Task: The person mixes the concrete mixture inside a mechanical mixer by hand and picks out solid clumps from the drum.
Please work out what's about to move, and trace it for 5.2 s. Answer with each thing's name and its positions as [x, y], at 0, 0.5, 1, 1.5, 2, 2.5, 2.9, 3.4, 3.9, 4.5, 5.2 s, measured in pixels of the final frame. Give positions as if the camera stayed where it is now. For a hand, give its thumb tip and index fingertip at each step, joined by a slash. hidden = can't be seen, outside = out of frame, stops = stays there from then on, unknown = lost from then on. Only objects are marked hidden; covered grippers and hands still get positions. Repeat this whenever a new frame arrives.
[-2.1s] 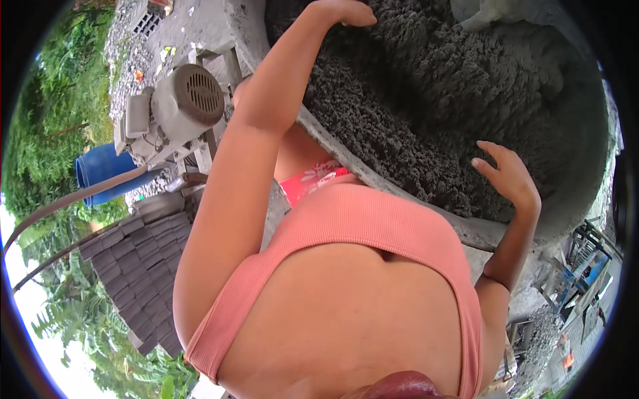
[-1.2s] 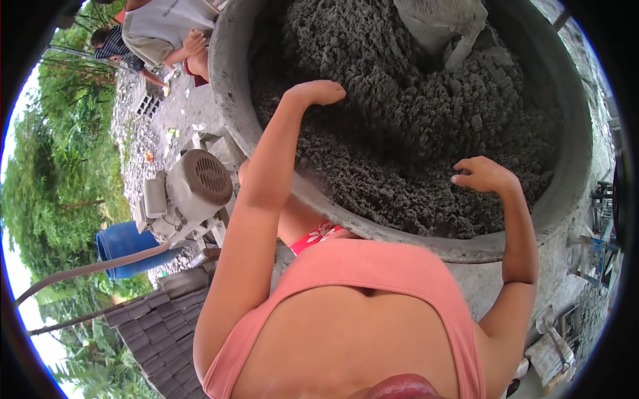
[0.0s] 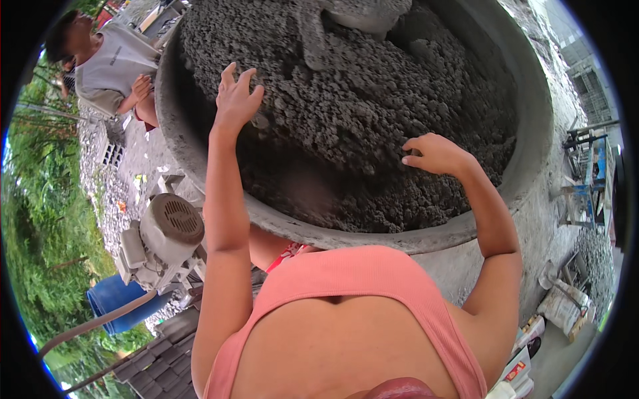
left hand: [259, 84]/[251, 68] [227, 69]/[217, 62] [179, 83]/[179, 72] [217, 139]/[212, 120] [260, 138]/[255, 117] [271, 138]/[272, 115] [322, 140]/[333, 127] [316, 146]/[325, 127] [306, 140]/[311, 129] [309, 144]/[313, 137] [277, 106]/[279, 105]
right hand: [407, 159]/[408, 147] [394, 146]/[390, 123] [372, 188]/[362, 131] [374, 227]/[348, 176] [397, 202]/[377, 156] [399, 203]/[387, 175] [402, 188]/[399, 164] [404, 173]/[404, 156] [406, 178]/[405, 162] [402, 180]/[402, 164] [400, 179]/[399, 161]

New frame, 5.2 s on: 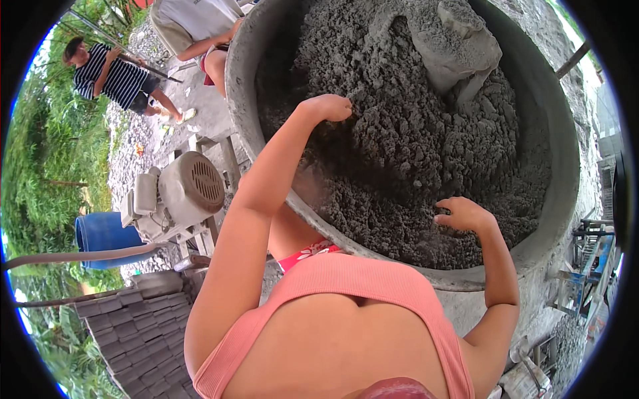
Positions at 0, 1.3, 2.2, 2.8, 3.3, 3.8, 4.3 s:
small grey concrete clump: hidden hidden hidden hidden [400, 145] [382, 109] [376, 112]
crumbly grey concrete clump: hidden hidden hidden hidden [499, 186] [476, 176] [489, 165]
left hand: [347, 110]/[347, 110] [331, 71]/[325, 47] [354, 73]/[355, 65] [421, 166]/[434, 142] [406, 125]/[417, 126] [374, 85]/[379, 89] [374, 88]/[390, 93]
right hand: [437, 218]/[439, 201] [423, 209]/[431, 168] [467, 168]/[480, 156] [493, 181]/[519, 164] [486, 179]/[492, 165] [471, 160]/[475, 148] [476, 162]/[481, 143]

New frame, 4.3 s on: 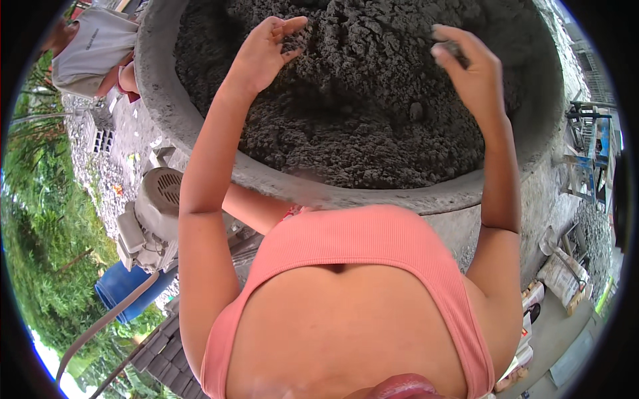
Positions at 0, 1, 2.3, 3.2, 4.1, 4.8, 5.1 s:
left hand: [278, 19]/[300, 16] [285, 71]/[290, 62] [225, 25]/[223, 11] [157, 31]/[160, 24] [220, 16]/outside [277, 65]/[280, 56] [273, 68]/[277, 59]
right hand: [434, 53]/[430, 29] [404, 134]/[404, 115] [396, 146]/[392, 123] [385, 149]/[380, 125] [377, 149]/[347, 94] [382, 156]/[368, 133] [399, 139]/[393, 113]

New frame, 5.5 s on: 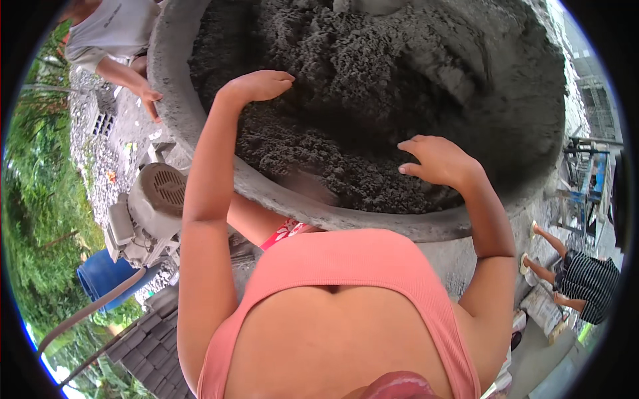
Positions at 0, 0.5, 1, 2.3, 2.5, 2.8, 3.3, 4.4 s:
left hand: [288, 81]/[292, 75] [287, 83]/[293, 77] [286, 85]/[292, 78] [284, 81]/[291, 76] [281, 81]/[289, 77] [262, 50]/[262, 44] [304, 73]/[310, 48] [164, 38]/[172, 17]
right hand: [407, 167]/[405, 143] [405, 167]/[405, 145] [400, 172]/[401, 152] [396, 171]/[403, 155] [398, 170]/[400, 149] [405, 171]/[404, 147] [367, 121]/[360, 99] [527, 167]/[534, 159]

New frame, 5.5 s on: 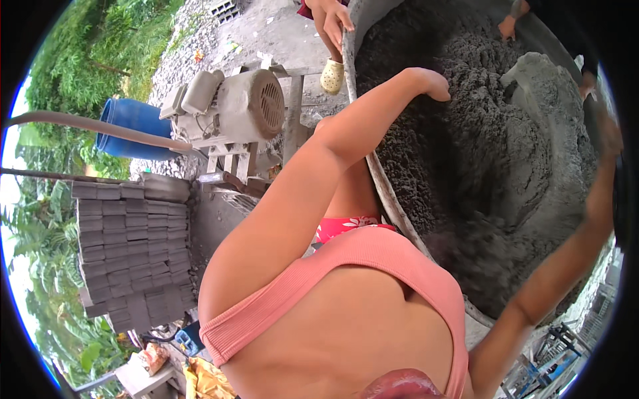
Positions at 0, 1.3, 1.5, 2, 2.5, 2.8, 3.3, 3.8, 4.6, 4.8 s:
left hand: [441, 93]/[437, 90] [428, 119]/[426, 121] [430, 120]/[424, 121] [428, 110]/[429, 109] [422, 58]/[424, 51] [416, 36]/[419, 35] [418, 30]/[424, 33] [385, 12]/[393, 14] [450, 140]/[458, 115] [463, 159]/[468, 134]

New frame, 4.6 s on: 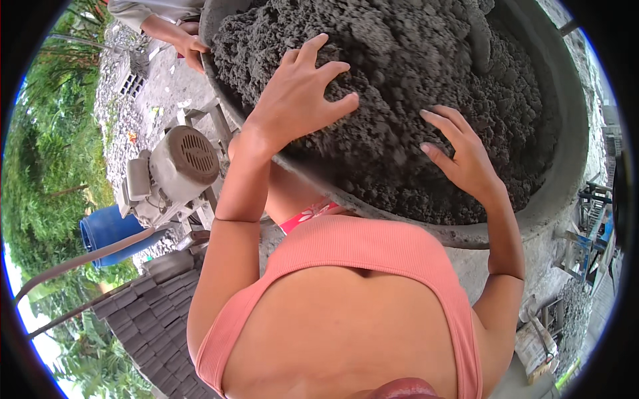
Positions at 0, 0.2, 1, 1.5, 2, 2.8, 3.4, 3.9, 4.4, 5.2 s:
rounded grey concrete clump: hidden hidden hidden hidden hidden hidden hidden [434, 178] [445, 147] [493, 108]
left hand: [348, 92]/[344, 61] [371, 102]/[364, 74] [421, 94]/[434, 79] [427, 94]/[427, 82] [356, 98]/[357, 91] [344, 91]/[346, 87] [352, 97]/[349, 96] [352, 94]/[348, 96] [341, 82]/[339, 77] [309, 36]/[292, 20]
right hand: [428, 144]/[426, 112] [434, 139]/[436, 102] [484, 136]/[493, 99] [470, 129]/[464, 114] [450, 149]/[450, 137] [441, 217]/[440, 208] [452, 219]/[441, 213] [440, 191]/[433, 175] [449, 151]/[444, 140] [500, 97]/[490, 89]

